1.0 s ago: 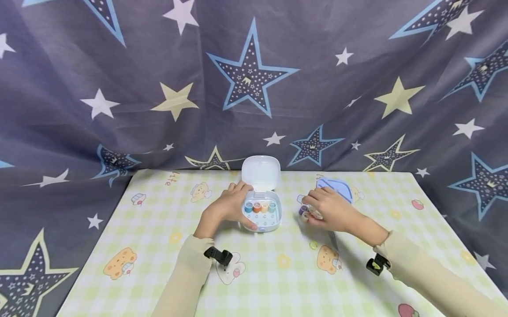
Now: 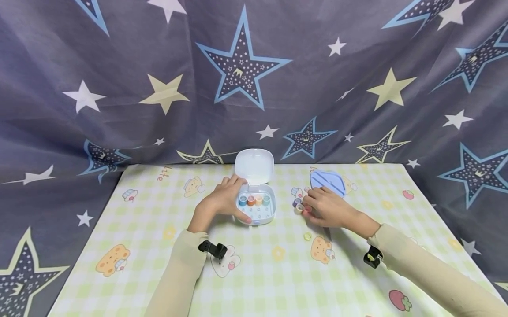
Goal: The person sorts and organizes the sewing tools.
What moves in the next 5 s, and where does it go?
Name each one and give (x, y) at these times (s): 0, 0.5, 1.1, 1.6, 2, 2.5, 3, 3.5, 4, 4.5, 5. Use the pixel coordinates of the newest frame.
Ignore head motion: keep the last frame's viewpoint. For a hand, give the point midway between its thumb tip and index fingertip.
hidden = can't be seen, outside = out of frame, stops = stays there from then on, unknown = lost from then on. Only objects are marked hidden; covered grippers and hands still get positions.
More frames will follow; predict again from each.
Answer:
pink thread spool: (306, 213) (307, 214) (309, 212) (309, 212) (310, 211) (302, 207) (290, 199) (276, 200) (259, 202) (250, 203) (247, 205)
right hand: (299, 210) (300, 212) (300, 212) (301, 213) (301, 212) (298, 205) (284, 199) (270, 199) (254, 201) (245, 202) (240, 204)

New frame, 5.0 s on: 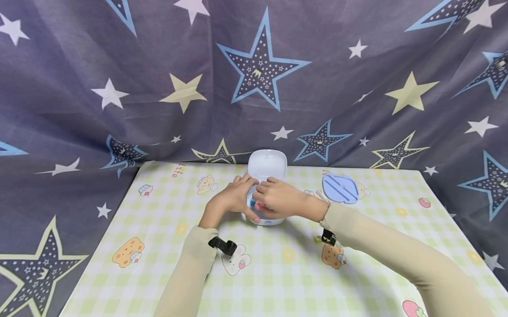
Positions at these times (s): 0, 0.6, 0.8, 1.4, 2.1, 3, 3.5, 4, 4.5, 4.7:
right hand: (253, 204) (251, 205) (250, 205) (247, 206) (247, 207) (251, 202) (288, 185) (309, 188) (311, 199) (311, 202)

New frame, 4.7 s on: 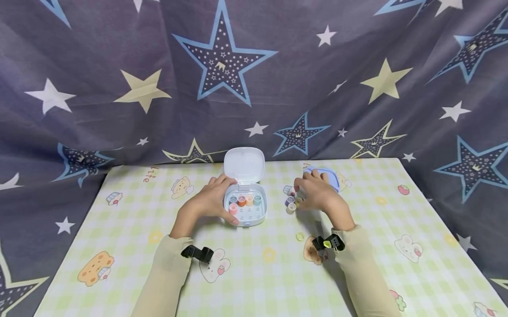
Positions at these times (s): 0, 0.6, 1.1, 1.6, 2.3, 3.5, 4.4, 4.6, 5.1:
yellow thread spool: (298, 200) (299, 200) (299, 199) (304, 185) (282, 172) (242, 201) (240, 209) stops
right hand: (291, 199) (293, 203) (294, 200) (297, 185) (280, 174) (240, 198) (234, 204) stops

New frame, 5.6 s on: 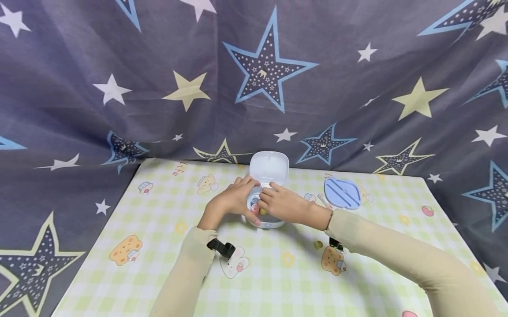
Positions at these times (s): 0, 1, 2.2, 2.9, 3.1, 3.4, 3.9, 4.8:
right hand: (260, 204) (257, 204) (257, 204) (256, 209) (255, 209) (262, 202) (292, 199) (308, 210)

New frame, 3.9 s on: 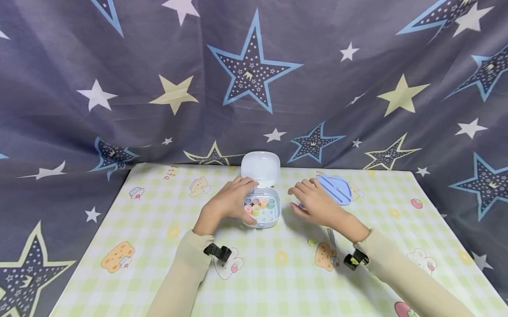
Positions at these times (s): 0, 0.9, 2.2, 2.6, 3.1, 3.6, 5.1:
white thread spool: hidden (303, 213) (304, 213) (304, 214) (303, 212) (299, 203) (273, 204)
right hand: (283, 199) (300, 209) (297, 213) (296, 214) (295, 212) (290, 202) (268, 204)

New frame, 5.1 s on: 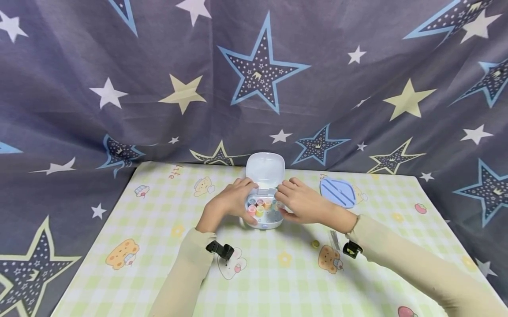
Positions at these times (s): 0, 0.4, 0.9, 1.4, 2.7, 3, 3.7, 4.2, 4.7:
white thread spool: (279, 204) (271, 207) (268, 210) stops
right hand: (273, 204) (267, 206) (264, 207) (262, 207) stops

